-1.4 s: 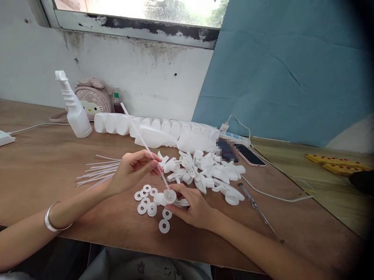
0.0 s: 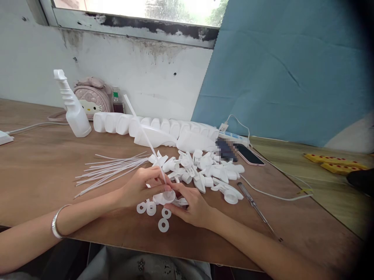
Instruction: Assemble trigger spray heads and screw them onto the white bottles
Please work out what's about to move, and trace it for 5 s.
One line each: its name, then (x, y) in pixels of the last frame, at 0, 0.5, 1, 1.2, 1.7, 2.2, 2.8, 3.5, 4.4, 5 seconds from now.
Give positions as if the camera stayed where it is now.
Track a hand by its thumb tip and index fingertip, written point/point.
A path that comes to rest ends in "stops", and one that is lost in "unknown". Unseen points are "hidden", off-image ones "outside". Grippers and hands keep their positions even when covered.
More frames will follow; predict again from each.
white trigger spray head: (169, 198) (169, 199) (169, 199) (169, 200) (167, 198) (186, 175) (219, 150) (220, 149) (205, 177) (206, 189)
thin white dip tube: (147, 140) (152, 137) (159, 139) (166, 142) (159, 139) (180, 111) (195, 84) (178, 122) hidden hidden
white plastic bottle: (153, 138) (153, 138) (153, 138) (153, 138) (153, 138) (150, 136) (134, 134) (116, 124) (147, 148) (148, 151)
left hand: (170, 188)/(168, 189) (170, 187)/(172, 190) (171, 189)/(169, 190) (170, 190)/(169, 193) (171, 189)/(166, 186) (145, 137)/(142, 124) (120, 122)/(116, 114) (91, 118)/(95, 119) (125, 125)/(129, 130) (126, 129)/(131, 134)
right hand: (167, 206)/(165, 189) (166, 206)/(165, 189) (166, 207)/(167, 185) (165, 207)/(167, 186) (164, 210)/(170, 186) (183, 180)/(193, 169) (213, 153)/(221, 147) (217, 150)/(218, 147) (196, 175)/(200, 169) (201, 183)/(196, 185)

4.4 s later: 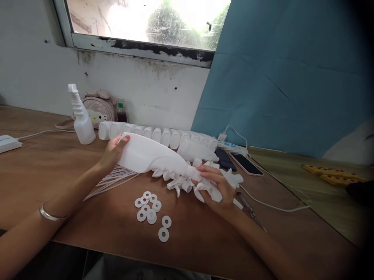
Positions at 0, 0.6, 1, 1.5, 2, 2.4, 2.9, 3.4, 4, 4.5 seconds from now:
white trigger spray head: (205, 185) (205, 196) (207, 195) (208, 186) (214, 177) (217, 174) (219, 173) (203, 201) (214, 175) (203, 175)
white plastic bottle: (150, 156) (151, 158) (151, 160) (155, 153) (155, 155) (159, 154) (160, 152) (152, 160) (153, 154) (148, 150)
left hand: (131, 134)/(133, 139) (132, 138)/(136, 142) (131, 139)/(132, 140) (132, 141)/(132, 138) (130, 141)/(125, 146) (137, 153)/(137, 138) (137, 152)/(134, 143) (130, 143)/(128, 145) (127, 143)/(133, 138) (125, 139)/(129, 126)
right hand: (196, 183)/(199, 176) (200, 191)/(196, 192) (196, 191)/(199, 185) (193, 185)/(202, 178) (197, 180)/(208, 170) (199, 176)/(211, 166) (201, 175)/(212, 167) (190, 193)/(193, 195) (195, 177)/(199, 169) (196, 171)/(193, 168)

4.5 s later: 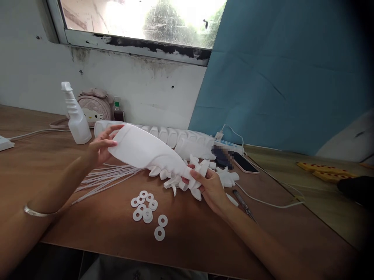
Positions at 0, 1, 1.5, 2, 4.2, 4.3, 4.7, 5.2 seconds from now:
white trigger spray head: (199, 173) (113, 112) (72, 82) (10, 92) (42, 86) (42, 86) (53, 86) (53, 86)
white plastic bottle: (143, 149) (139, 109) (63, 130) (23, 144) (44, 116) (45, 116) (60, 121) (60, 121)
left hand: (119, 139)/(124, 126) (146, 120)/(140, 109) (95, 101)/(95, 94) (51, 125)/(29, 117) (87, 136)/(59, 120) (87, 136)/(60, 120) (73, 126)/(66, 120) (71, 125)/(65, 120)
right hand: (191, 170)/(188, 167) (177, 196)/(170, 198) (175, 194)/(171, 205) stops

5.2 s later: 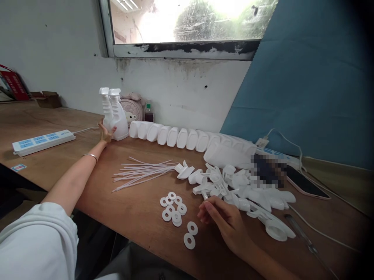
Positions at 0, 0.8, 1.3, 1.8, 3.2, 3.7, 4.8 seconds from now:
white ring washer: hidden (174, 196) (174, 195) (181, 190) (194, 202) (195, 198) (196, 197)
white trigger spray head: (202, 190) (202, 190) (202, 190) (198, 190) (189, 200) stops
left hand: (114, 123)/(109, 119) (173, 179)/(177, 176) (171, 197)/(176, 198) (183, 191)/(179, 189) (194, 206)/(198, 195) (197, 206)/(195, 196) (194, 204)/(196, 206)
right hand: (207, 203)/(202, 213) (223, 204)/(210, 192) (220, 196)/(210, 190) (212, 198)/(206, 190) (200, 211)/(196, 199) (201, 206)/(198, 203) (199, 208)/(195, 206)

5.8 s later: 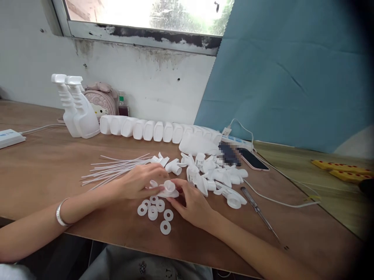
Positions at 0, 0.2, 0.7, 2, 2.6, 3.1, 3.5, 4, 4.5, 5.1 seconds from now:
thin white dip tube: hidden hidden (126, 163) (140, 156) (202, 135) (197, 133) (196, 133) (192, 134) (179, 135) (194, 137)
left hand: (163, 185)/(166, 178) (140, 169)/(133, 172) (122, 174)/(122, 175) (114, 164)/(112, 170) (190, 158)/(189, 157) (184, 158)/(184, 155) (180, 158)/(182, 155) (178, 164)/(178, 159) (176, 182)/(172, 179) (174, 185)/(179, 173)

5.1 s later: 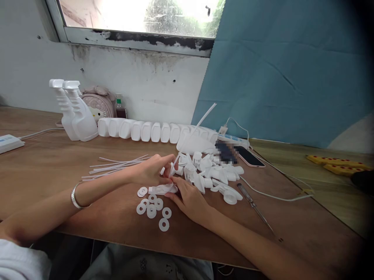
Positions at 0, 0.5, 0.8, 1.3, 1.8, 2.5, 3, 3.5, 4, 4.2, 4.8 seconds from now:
white trigger spray head: (164, 188) (162, 188) (168, 176) (138, 142) (136, 146) (135, 149) (136, 150) (136, 151) (138, 157) (139, 155) (136, 152)
thin white dip tube: (189, 136) (184, 135) (204, 129) (158, 88) (175, 110) (174, 120) (174, 122) (151, 142) hidden hidden hidden
white plastic bottle: (196, 142) (196, 142) (196, 142) (190, 143) (192, 144) (295, 59) (300, 54) (220, 83) (196, 138) (197, 147) (193, 146)
left hand: (171, 183)/(175, 171) (172, 183)/(171, 177) (169, 185)/(165, 171) (137, 140)/(137, 141) (135, 138)/(136, 140) (136, 142)/(137, 143) (137, 143)/(138, 145) (136, 137)/(140, 145) (146, 150)/(149, 151) (147, 152)/(147, 151) (146, 149)/(145, 149)
right hand: (167, 193)/(166, 179) (168, 192)/(167, 179) (173, 183)/(172, 170) (187, 138)/(186, 129) (194, 147)/(196, 139) (282, 82)/(343, 60) (287, 80)/(346, 60) (217, 99)/(269, 68) (212, 143)/(229, 140) (227, 153)/(230, 144) (209, 158)/(220, 140)

